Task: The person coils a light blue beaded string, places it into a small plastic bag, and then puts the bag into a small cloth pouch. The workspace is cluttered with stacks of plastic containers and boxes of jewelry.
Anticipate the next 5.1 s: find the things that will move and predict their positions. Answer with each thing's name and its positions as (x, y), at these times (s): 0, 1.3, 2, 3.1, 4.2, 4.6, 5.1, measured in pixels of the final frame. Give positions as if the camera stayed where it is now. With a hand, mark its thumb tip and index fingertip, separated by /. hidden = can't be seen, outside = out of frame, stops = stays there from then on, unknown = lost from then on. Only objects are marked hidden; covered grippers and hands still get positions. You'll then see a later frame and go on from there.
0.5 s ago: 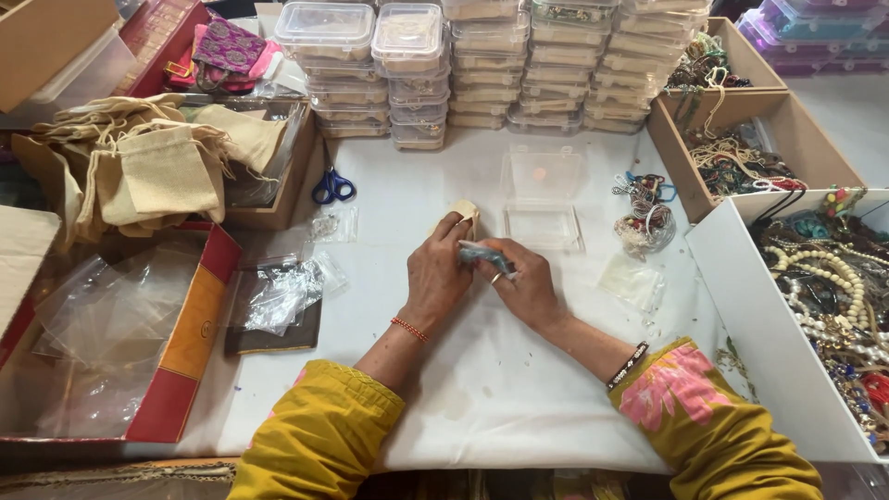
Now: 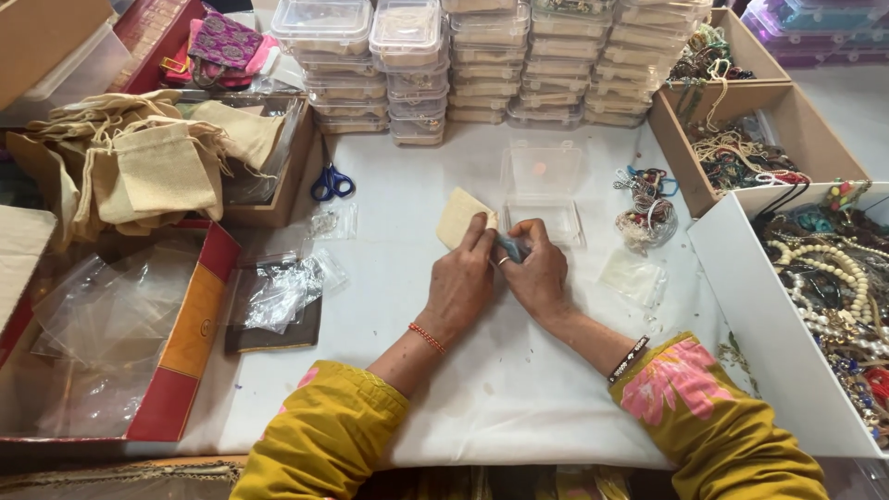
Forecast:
small cream cloth pouch: (464, 219) (451, 221) (477, 208) (476, 247) (479, 249) (482, 255) (485, 253)
small plastic bag of light blue beads: (507, 246) (481, 243) hidden hidden hidden hidden hidden
left hand: (485, 260)/(488, 229) (476, 252)/(474, 222) (491, 261)/(500, 220) (476, 233)/(477, 229) (480, 241)/(482, 229) stops
right hand: (492, 249)/(512, 236) (490, 252)/(491, 242) (502, 242)/(501, 218) (495, 252)/(493, 236) (494, 256)/(492, 238) (484, 273)/(477, 249) (486, 262)/(480, 238)

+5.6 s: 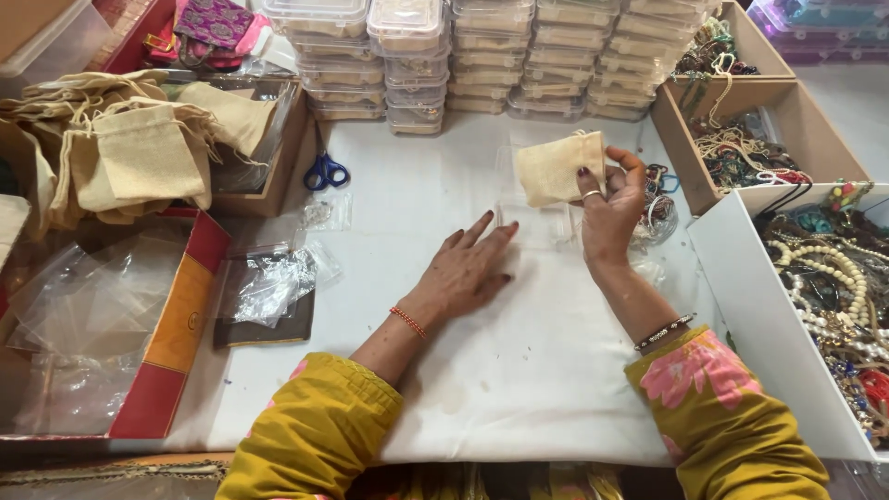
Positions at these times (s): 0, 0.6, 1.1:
small cream cloth pouch: (558, 168) (502, 227) (504, 226)
clear hinged plastic box: (536, 203) (503, 202) (504, 201)
left hand: (508, 277)/(511, 221) (490, 252)/(487, 230) (501, 257)/(490, 236)
right hand: (581, 169)/(601, 151) (531, 219)/(529, 211) (515, 219)/(521, 215)

